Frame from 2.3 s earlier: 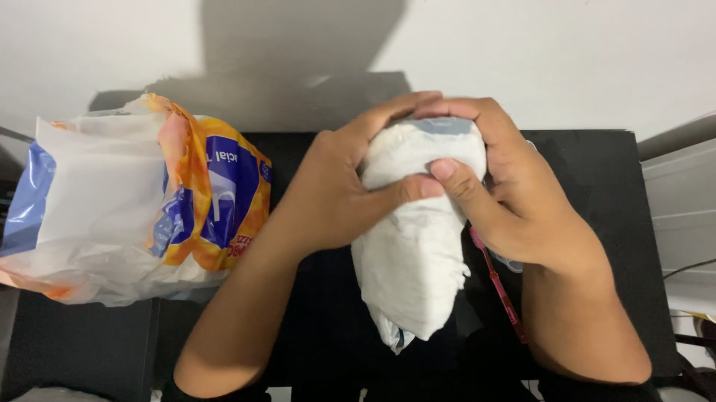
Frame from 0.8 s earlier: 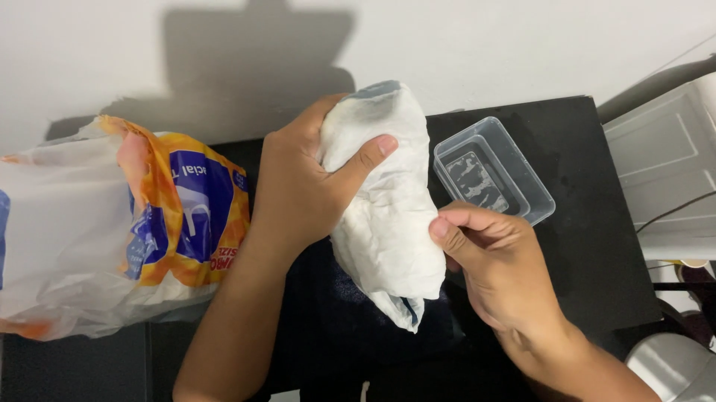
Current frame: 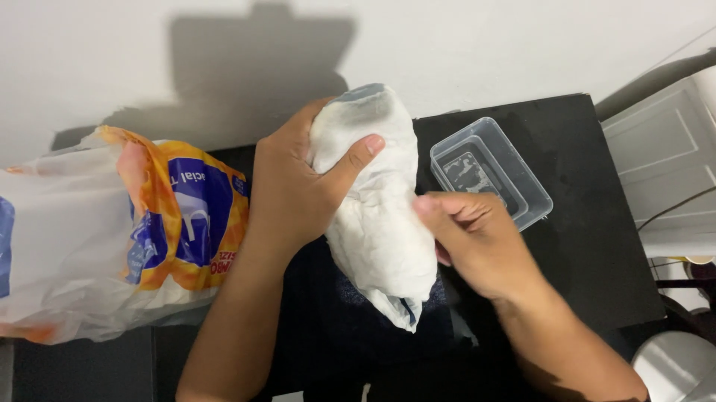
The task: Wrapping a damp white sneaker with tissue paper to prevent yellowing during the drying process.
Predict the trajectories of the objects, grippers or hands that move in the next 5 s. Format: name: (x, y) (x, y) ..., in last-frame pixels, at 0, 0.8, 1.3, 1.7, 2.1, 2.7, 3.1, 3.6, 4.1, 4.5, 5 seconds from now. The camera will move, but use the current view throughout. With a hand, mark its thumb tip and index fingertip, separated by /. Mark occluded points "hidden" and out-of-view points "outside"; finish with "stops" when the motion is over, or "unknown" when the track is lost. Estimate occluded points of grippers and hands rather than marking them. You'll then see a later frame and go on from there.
white sneaker wrapped in tissue: (376, 207) (375, 205) (370, 210) (363, 212) (363, 204) (377, 244) (368, 236) (364, 244) (367, 236) stops
left hand: (377, 142)/(355, 102) (375, 138)/(357, 103) (373, 139)/(363, 112) (365, 142)/(362, 119) (357, 125)/(340, 104) (351, 169)/(347, 158) (303, 156)/(321, 145) (277, 147)/(358, 125) (344, 166)/(325, 199) (362, 194)/(337, 190) (359, 185)/(336, 204)
right hand: (417, 204)/(434, 252) (411, 250)/(419, 220) (404, 203)/(444, 136) (408, 194)/(420, 140) (404, 211)/(418, 154) (396, 185)/(390, 192) (376, 169)/(377, 176) (375, 184)/(376, 146) (371, 174)/(370, 148) (374, 167)/(373, 156) (361, 173)/(364, 164)

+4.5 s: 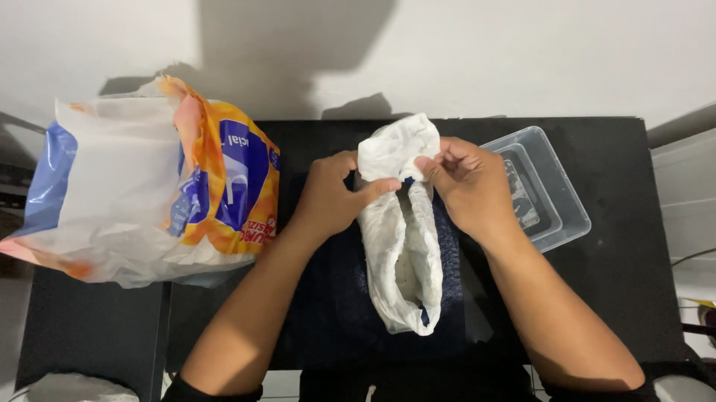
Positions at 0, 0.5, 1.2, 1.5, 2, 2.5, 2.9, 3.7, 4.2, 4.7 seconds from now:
left hand: (401, 184)/(374, 177) (396, 175)/(370, 191) (394, 179)/(383, 173) (390, 173)/(384, 172) (394, 169)/(377, 165) (398, 171)/(376, 161) (397, 171)/(383, 134) (396, 172)/(394, 155) (399, 174)/(396, 165) (410, 174)/(395, 166)
right hand: (417, 159)/(418, 148) (403, 163)/(407, 154) (401, 178)/(401, 158) (404, 167)/(408, 156) (396, 175)/(402, 156) (413, 159)/(409, 151) (408, 166)/(409, 161) (420, 161)/(411, 138) (408, 170)/(406, 154) (407, 170)/(412, 163)

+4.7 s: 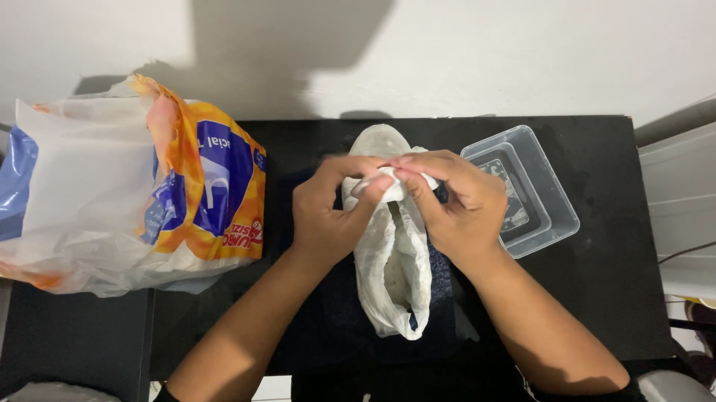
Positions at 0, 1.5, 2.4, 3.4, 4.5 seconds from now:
white sneaker wrapped in tissue: (390, 231) (391, 232) (390, 228) (397, 271) (397, 271)
white tissue sheet: (89, 182) (89, 182) (89, 182) (89, 182) (418, 243)
left hand: (394, 178)/(379, 170) (390, 188)/(387, 171) (343, 149)/(342, 151) (112, 311)/(121, 320) (425, 207)/(403, 230)
right hand: (392, 173)/(396, 167) (396, 185)/(394, 149) (460, 191)/(431, 174) (520, 247)/(507, 216) (457, 270)/(431, 192)

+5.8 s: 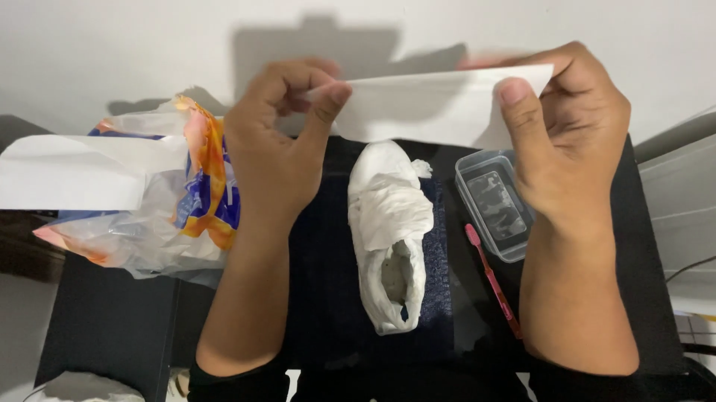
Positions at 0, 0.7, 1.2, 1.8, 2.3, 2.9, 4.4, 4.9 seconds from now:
white sneaker wrapped in tissue: (388, 234) (396, 237) (408, 264) (424, 276) (407, 279) (415, 256) (423, 251) (425, 254)
white tissue sheet: (431, 109) (534, 88) (541, 107) (565, 103) (429, 140) (405, 175) (422, 182) (402, 192)
left hand: (344, 84)/(333, 94) (392, 158)/(375, 160) (392, 212)/(377, 173) (421, 286)/(399, 206) (409, 258)/(300, 128) (300, 210)/(332, 190) (348, 194)/(362, 158) (355, 213)/(370, 166)
right hand: (508, 74)/(507, 79) (571, 40)/(564, 50) (592, 58)/(586, 59) (677, 79)/(664, 59) (465, 93)/outside (476, 113)/(475, 95) (472, 142)/(472, 136) (443, 167)/(407, 146)

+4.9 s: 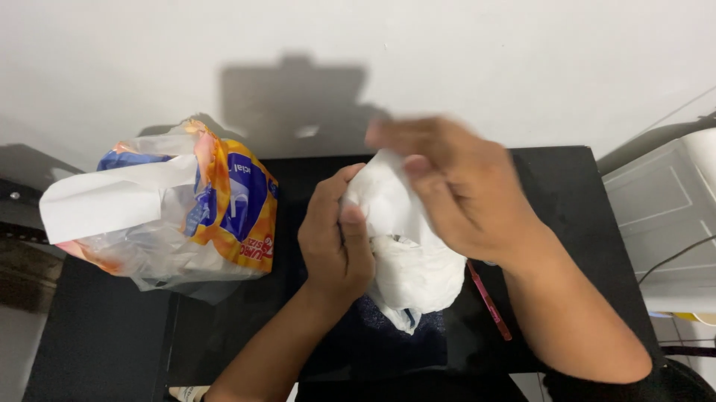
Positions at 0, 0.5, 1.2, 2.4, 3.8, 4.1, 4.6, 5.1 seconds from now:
white sneaker wrapped in tissue: (412, 248) (404, 248) (411, 237) (407, 226) (415, 224) (410, 230) (416, 230) (404, 226)
white tissue sheet: (389, 199) (398, 196) (404, 187) (407, 174) (413, 180) (397, 186) (413, 186) (411, 181)
left hand: (349, 209)/(360, 173) (383, 192)/(363, 120) (400, 215)/(398, 154) (417, 209)/(396, 125) (368, 176)/(394, 168) (347, 164)/(392, 167) (366, 158)/(403, 162) (373, 157)/(399, 175)
right hand: (419, 163)/(390, 151) (422, 167)/(372, 145) (401, 204)/(406, 150) (408, 191)/(403, 136) (471, 149)/(391, 128) (442, 172)/(377, 138) (418, 196)/(393, 135) (405, 185)/(386, 140)

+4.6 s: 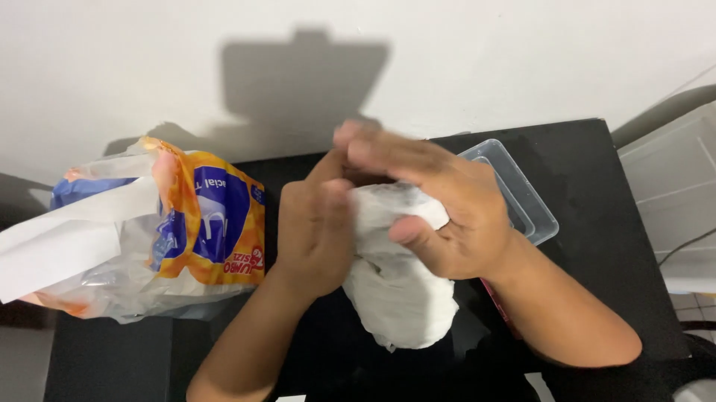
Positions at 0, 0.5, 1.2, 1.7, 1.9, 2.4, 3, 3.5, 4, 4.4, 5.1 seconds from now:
white sneaker wrapped in tissue: (397, 262) (386, 253) (385, 247) (386, 242) (396, 242) (393, 247) (360, 216) (374, 246) (371, 239) (370, 237) (374, 243)
white tissue sheet: (392, 209) (391, 198) (379, 188) (382, 185) (386, 189) (387, 181) (346, 137) hidden hidden hidden hidden
left hand: (327, 185)/(384, 171) (340, 177)/(380, 186) (389, 213)/(390, 155) (383, 229)/(381, 142) (386, 241)/(355, 115) (384, 200)/(381, 118) (322, 127)/(327, 110) (338, 154)/(359, 161) (340, 198)/(346, 195) (353, 212)/(357, 204) (358, 195)/(360, 190)
right hand: (395, 226)/(362, 148) (385, 202)/(356, 153) (398, 215)/(368, 122) (405, 217)/(375, 125) (414, 184)/(376, 135) (415, 164)/(388, 147) (398, 285)/(363, 235) (367, 175)/(372, 183) (361, 156)/(377, 176) (367, 157)/(379, 174) (365, 176)/(380, 172)

